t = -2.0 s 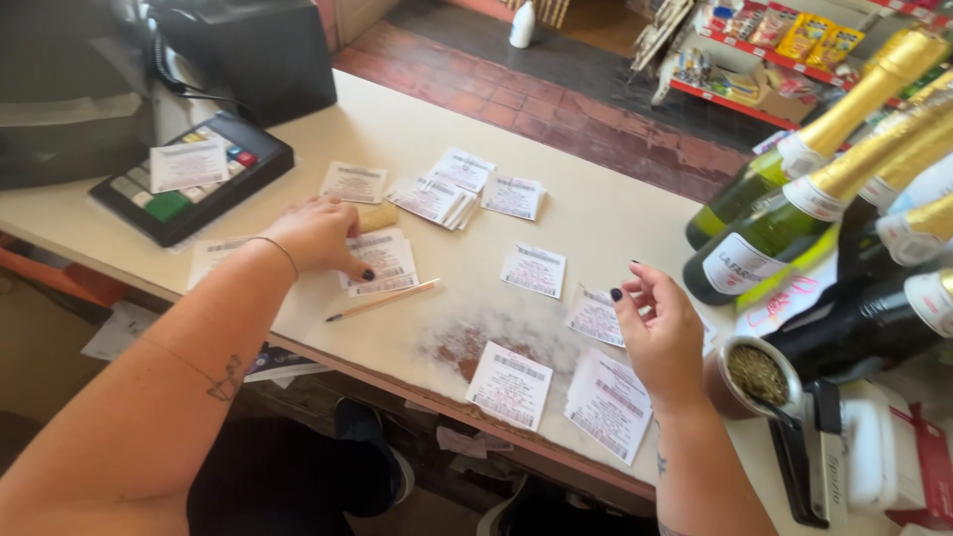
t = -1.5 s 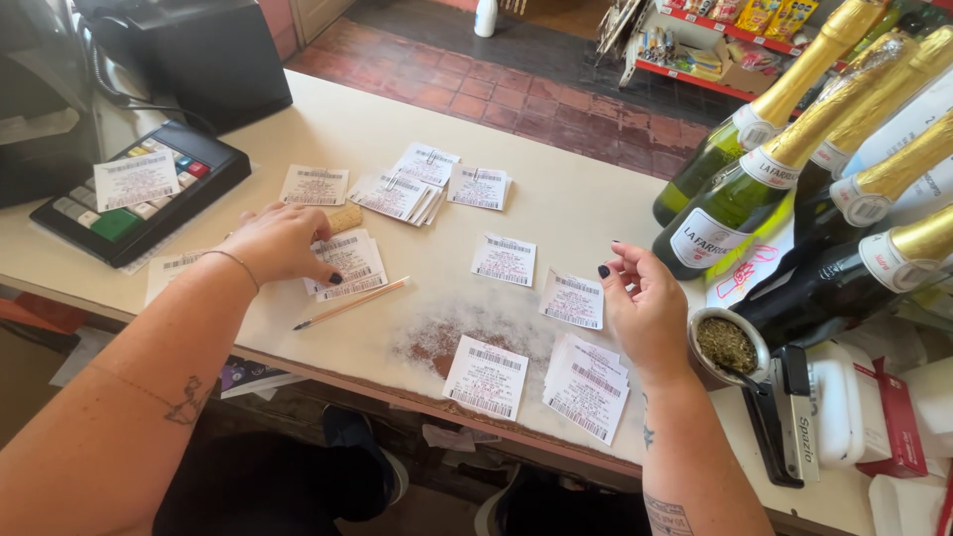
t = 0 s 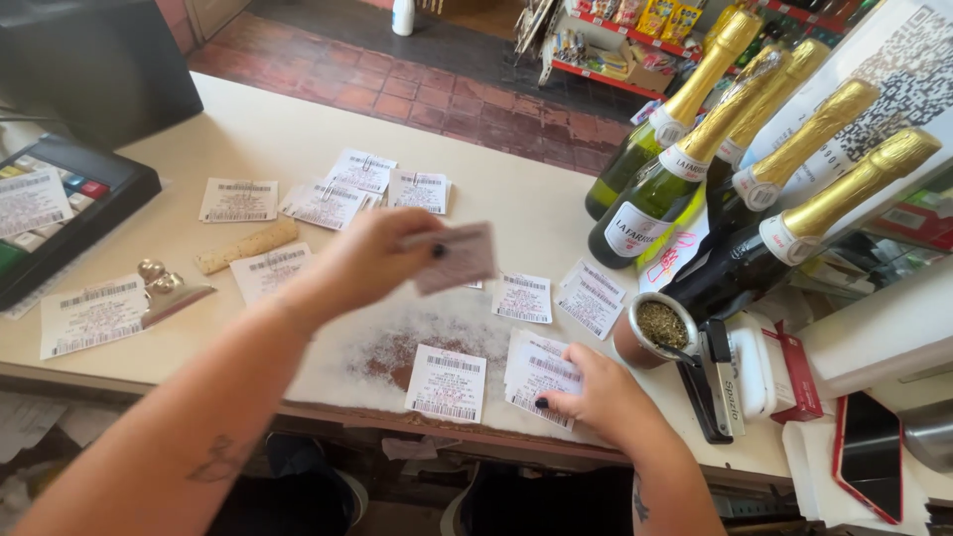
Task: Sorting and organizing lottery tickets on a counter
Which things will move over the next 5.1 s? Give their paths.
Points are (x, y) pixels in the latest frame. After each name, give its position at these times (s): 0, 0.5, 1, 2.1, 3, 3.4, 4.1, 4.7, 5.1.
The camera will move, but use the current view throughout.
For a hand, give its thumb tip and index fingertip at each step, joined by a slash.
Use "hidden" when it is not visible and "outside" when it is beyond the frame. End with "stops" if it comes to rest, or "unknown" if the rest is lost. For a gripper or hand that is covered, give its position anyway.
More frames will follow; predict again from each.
white lottery ticket: (456, 258) (513, 260) (510, 261) (488, 286) (484, 280) (467, 223) (424, 215) stops
white lottery ticket: (272, 272) (272, 272) (272, 272) (272, 272) (272, 272) (272, 272) (272, 272) (292, 275) (290, 269)
white lottery ticket: (542, 381) (496, 311) (490, 296) (481, 286) (478, 278) (468, 221) hidden hidden hidden
left hand: (432, 253)/(446, 251) (485, 243)/(497, 235) (483, 254)/(496, 243) (472, 251)/(497, 227) (471, 235)/(478, 232) (446, 227)/(441, 198) (249, 238)/(256, 235) (298, 305)/(264, 256) (299, 306)/(263, 251)
right hand: (545, 401)/(562, 366) (519, 298)/(517, 290) (502, 269)/(501, 272) (507, 261)/(498, 251) (501, 265)/(497, 255) (542, 239)/(543, 222) (528, 273)/(522, 253) stops

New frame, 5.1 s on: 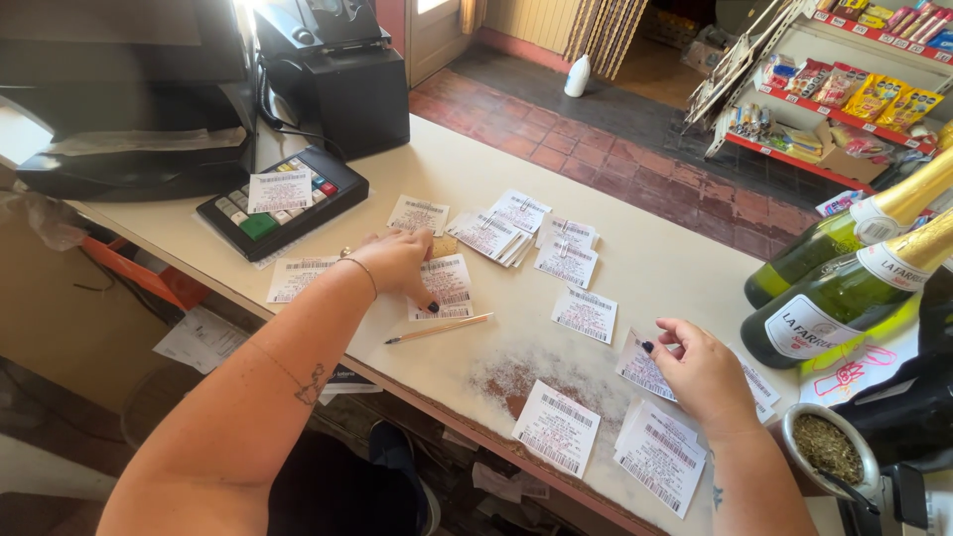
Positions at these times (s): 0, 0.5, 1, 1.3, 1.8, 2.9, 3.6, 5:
white lottery ticket: (442, 281) (449, 266) (606, 274) (607, 321) (529, 286) (521, 279) stops
white lottery ticket: (557, 427) (557, 427) (557, 427) (557, 427) (557, 427) (588, 367) (568, 362) (568, 362)
white lottery ticket: (661, 460) (661, 460) (661, 460) (661, 460) (661, 460) (661, 460) (670, 465) (498, 386)
left hand: (440, 315)/(424, 262) (440, 249)/(446, 238) (600, 256)/(607, 245) (607, 302)/(617, 289) (537, 261)/(540, 235) (576, 381)/(581, 379) (677, 496)/(667, 493) (516, 455)/(492, 416)
right hand: (658, 345)/(659, 326) (670, 340)/(666, 323) (682, 311)/(670, 296) (662, 324)/(663, 305) (677, 333)/(674, 323) (687, 335)/(683, 323) (681, 334)/(684, 323) (677, 328)/(678, 320)

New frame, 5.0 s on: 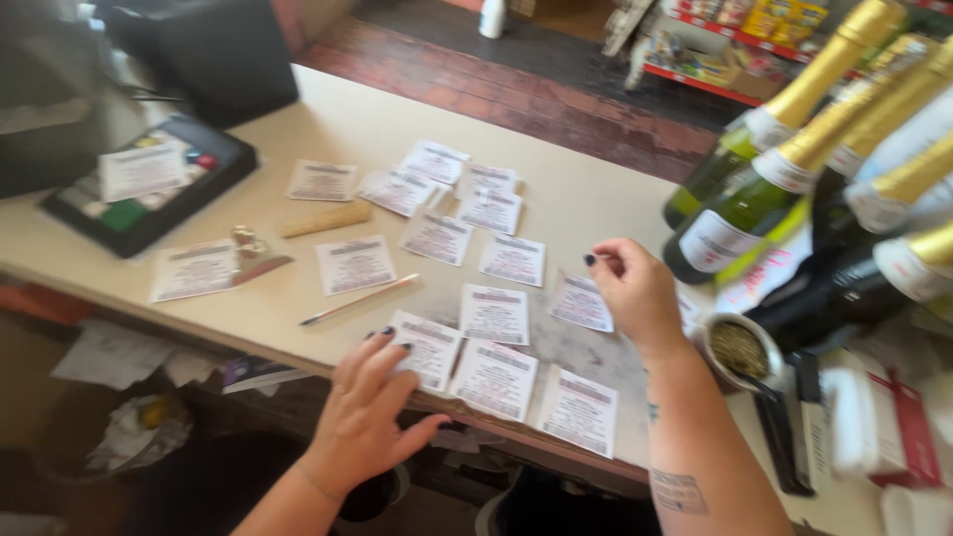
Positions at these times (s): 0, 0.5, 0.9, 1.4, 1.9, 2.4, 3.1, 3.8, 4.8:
white lottery ticket: (356, 264) (356, 264) (356, 264) (367, 264) (387, 197) (511, 216) (535, 257) (519, 273) (530, 267)
white lottery ticket: (494, 314) (494, 314) (494, 314) (494, 314) (494, 314) (494, 312) (512, 295) (513, 277) (526, 268)
left hand: (447, 418)/(417, 384) (444, 417)/(412, 388) (399, 348)/(387, 324) (362, 284)/(349, 237) (372, 183)/(366, 178) (489, 202)/(503, 191) (503, 251)/(526, 243) (505, 262)/(532, 234) (513, 254)/(527, 239)
right hand: (595, 264)/(595, 255) (595, 265)/(593, 256) (592, 265)/(590, 260) (593, 270)/(592, 261) (607, 273)/(598, 259) (505, 319)/(508, 289) (531, 274)/(534, 281) (545, 265)/(550, 229) (549, 260)/(546, 241)

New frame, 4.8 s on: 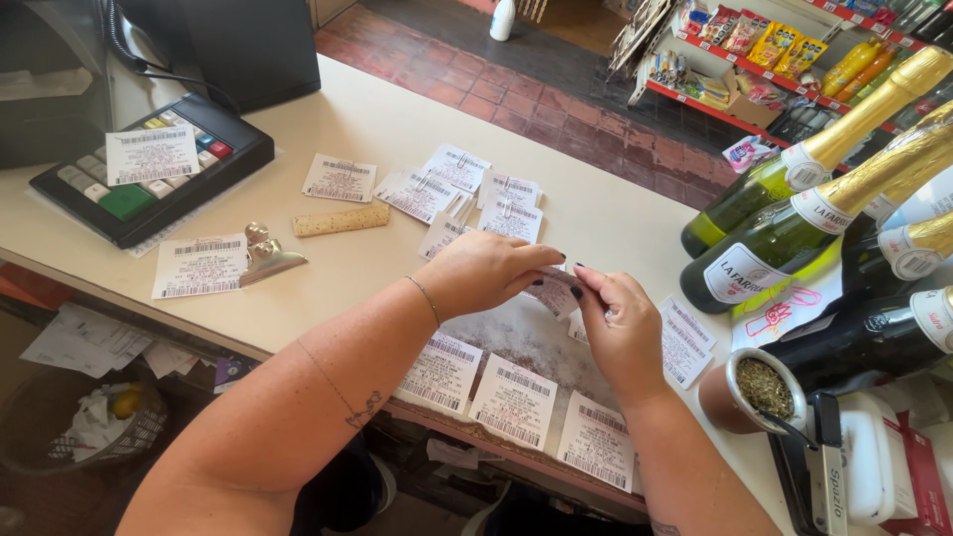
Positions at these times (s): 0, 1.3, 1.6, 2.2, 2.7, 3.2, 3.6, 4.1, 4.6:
white lottery ticket: (554, 290) (546, 303) (478, 156) (466, 164) (488, 215) stops
white lottery ticket: (554, 293) (547, 303) (479, 156) (467, 163) (489, 215) hidden hidden hidden hidden
clear ballpoint pen: (419, 299) (419, 299) (419, 299) (419, 299) (419, 299) (401, 312) (344, 390) (393, 444) (378, 470)
left hand: (540, 277)/(556, 262) (517, 296)/(530, 280) (442, 159)/(449, 140) (434, 162)/(445, 140) (443, 183)/(437, 140) (370, 312)/(350, 316) (357, 346)/(352, 353) (424, 425)/(426, 399) (424, 429)/(422, 409)
right hand: (578, 286)/(576, 266) (574, 297)/(569, 294) (594, 289)/(601, 259) (595, 293)/(592, 269) (613, 290)/(603, 266) (601, 299)/(592, 282) (616, 294)/(603, 275) (646, 277)/(636, 258) (639, 279)/(632, 261)

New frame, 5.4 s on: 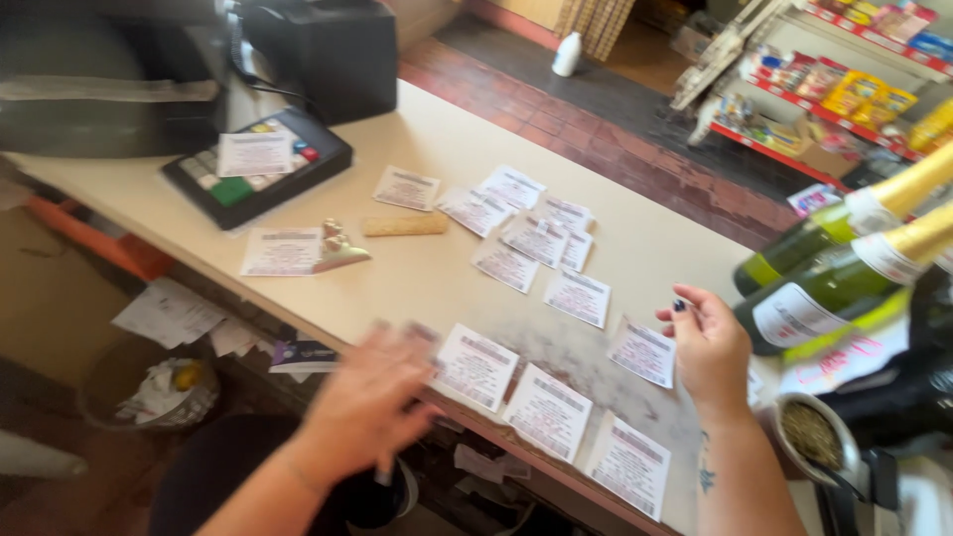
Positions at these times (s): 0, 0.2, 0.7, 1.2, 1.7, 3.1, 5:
white lottery ticket: (474, 368) (474, 368) (474, 368) (468, 372) (468, 364) (400, 311) hidden
white lottery ticket: (281, 252) (281, 252) (260, 267) (397, 333) (390, 333) (400, 311) hidden
clear ballpoint pen: (393, 432) (261, 303) (212, 325) (341, 382) (292, 396) (370, 271) (370, 271)
left hand: (439, 409)/(435, 372) (308, 296)/(282, 254) (232, 288)/(236, 292) (356, 358)/(372, 347) (313, 366)/(318, 364) (385, 321)/(393, 270) (470, 310)/(478, 316)
right hand: (680, 310)/(672, 293) (679, 307)/(671, 291) (561, 361)/(553, 340) (483, 390)/(498, 350) (482, 382)/(483, 345) (421, 325)/(444, 290) unknown

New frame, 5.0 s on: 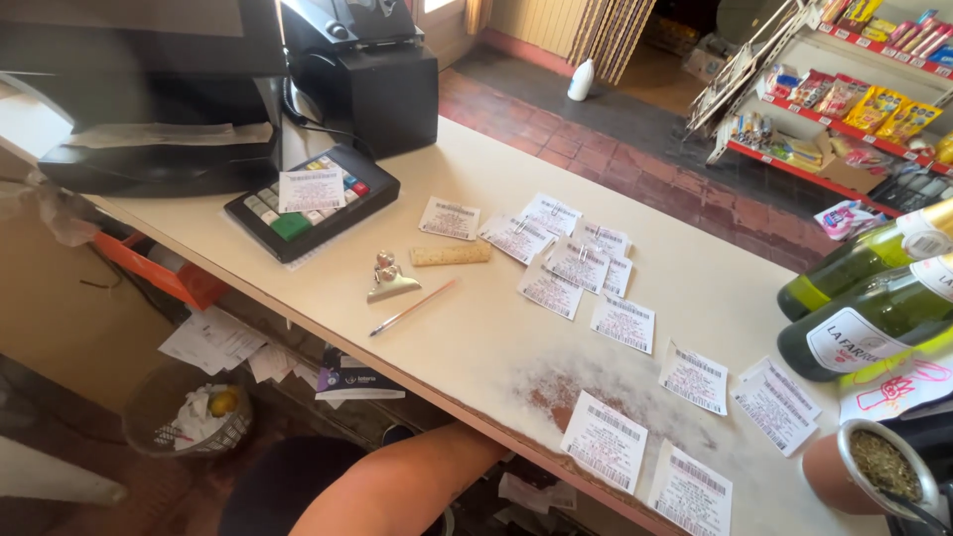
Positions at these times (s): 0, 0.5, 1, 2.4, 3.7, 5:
white lottery ticket: hidden hidden outside (563, 352) (567, 317) (520, 301)
white lottery ticket: (605, 441) (605, 441) (605, 441) (605, 441) (605, 441) (582, 388)
left hand: (504, 338)/(512, 344) (521, 387)/(530, 393) (495, 435)/(508, 440) (545, 304)/(552, 298) (532, 328)/(532, 295) (563, 394)/(568, 391)

